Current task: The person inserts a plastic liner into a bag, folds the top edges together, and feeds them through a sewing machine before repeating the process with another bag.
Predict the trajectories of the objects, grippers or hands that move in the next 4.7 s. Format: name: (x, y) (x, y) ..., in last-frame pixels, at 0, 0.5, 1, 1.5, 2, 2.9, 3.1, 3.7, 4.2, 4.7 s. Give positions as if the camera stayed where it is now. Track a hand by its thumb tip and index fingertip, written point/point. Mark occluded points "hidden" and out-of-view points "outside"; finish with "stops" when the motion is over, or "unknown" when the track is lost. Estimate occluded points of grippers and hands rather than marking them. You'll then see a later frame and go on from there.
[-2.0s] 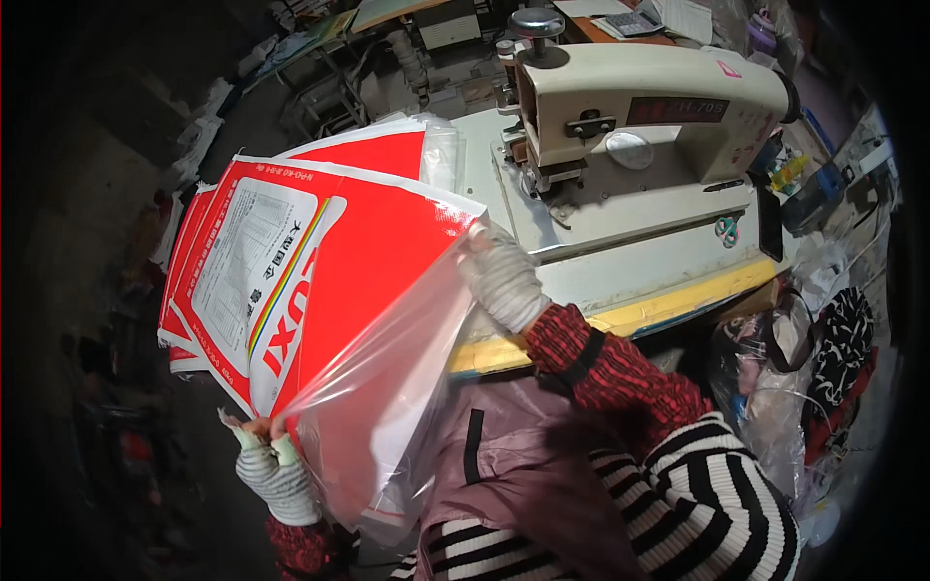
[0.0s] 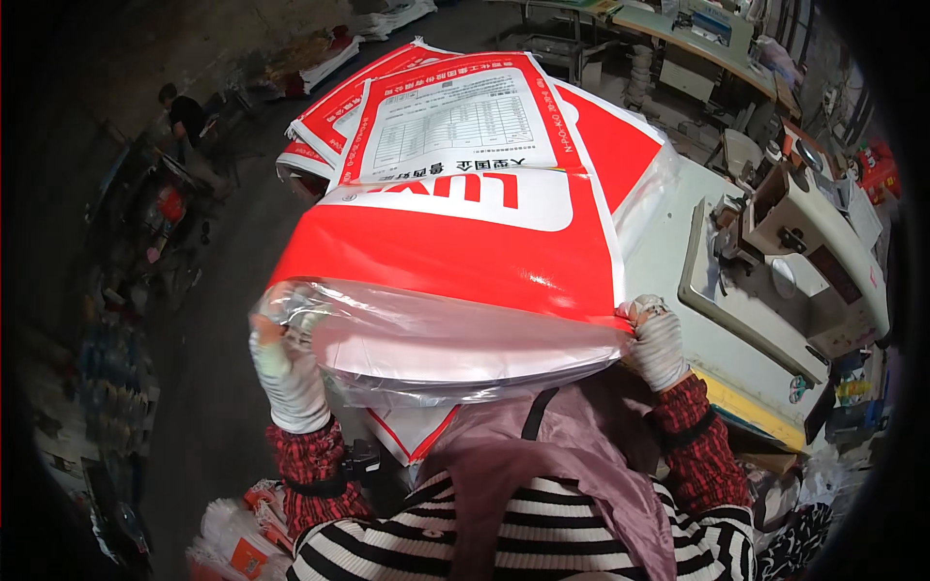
red and white printed bag with clear plastic liner: (458, 211) (463, 191) (542, 105) (493, 126) (560, 150) (600, 182) (596, 183) (619, 173) (630, 162) (640, 152)
left hand: (306, 311)/(308, 289) (219, 269)/(245, 261) (650, 60)/(628, 61) (598, 146)/(597, 142) (648, 188)/(640, 188) (636, 286)/(638, 289) (622, 340)/(614, 337) (668, 362)/(663, 356) (662, 329)/(661, 329) (674, 310)/(661, 313)
right hand: (629, 334)/(625, 314) (631, 322)/(629, 309) (602, 376)/(587, 360) (621, 388)/(625, 373) (643, 370)/(642, 359) (658, 291)/(662, 274) (656, 289)/(661, 271) (659, 289)/(662, 281) (675, 250)/(667, 259) (670, 269)/(680, 255)

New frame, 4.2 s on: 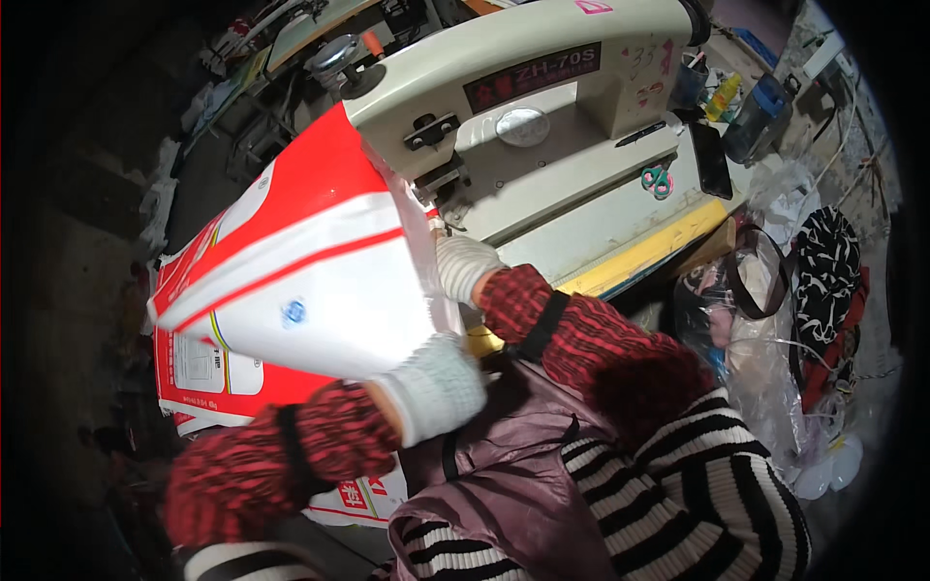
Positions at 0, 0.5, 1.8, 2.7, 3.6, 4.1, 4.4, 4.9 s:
red and white printed bag with clear plastic liner: (298, 269) (292, 255) (298, 296) (312, 312) (285, 292) (254, 298) (240, 299) (231, 377)
left hand: (465, 385)/(471, 373) (448, 377)/(446, 379) (482, 376)/(481, 382) (450, 328)/(444, 309) (476, 371)/(471, 361) (426, 279)/(427, 270) (480, 360)/(464, 358) (90, 291)/(94, 303)
right hand: (432, 253)/(444, 253) (449, 270)/(451, 236) (451, 287)/(444, 271) (467, 361)/(462, 361) (459, 319)/(470, 319) (419, 292)/(434, 291) (377, 241)/(366, 233) (439, 378)/(420, 354)

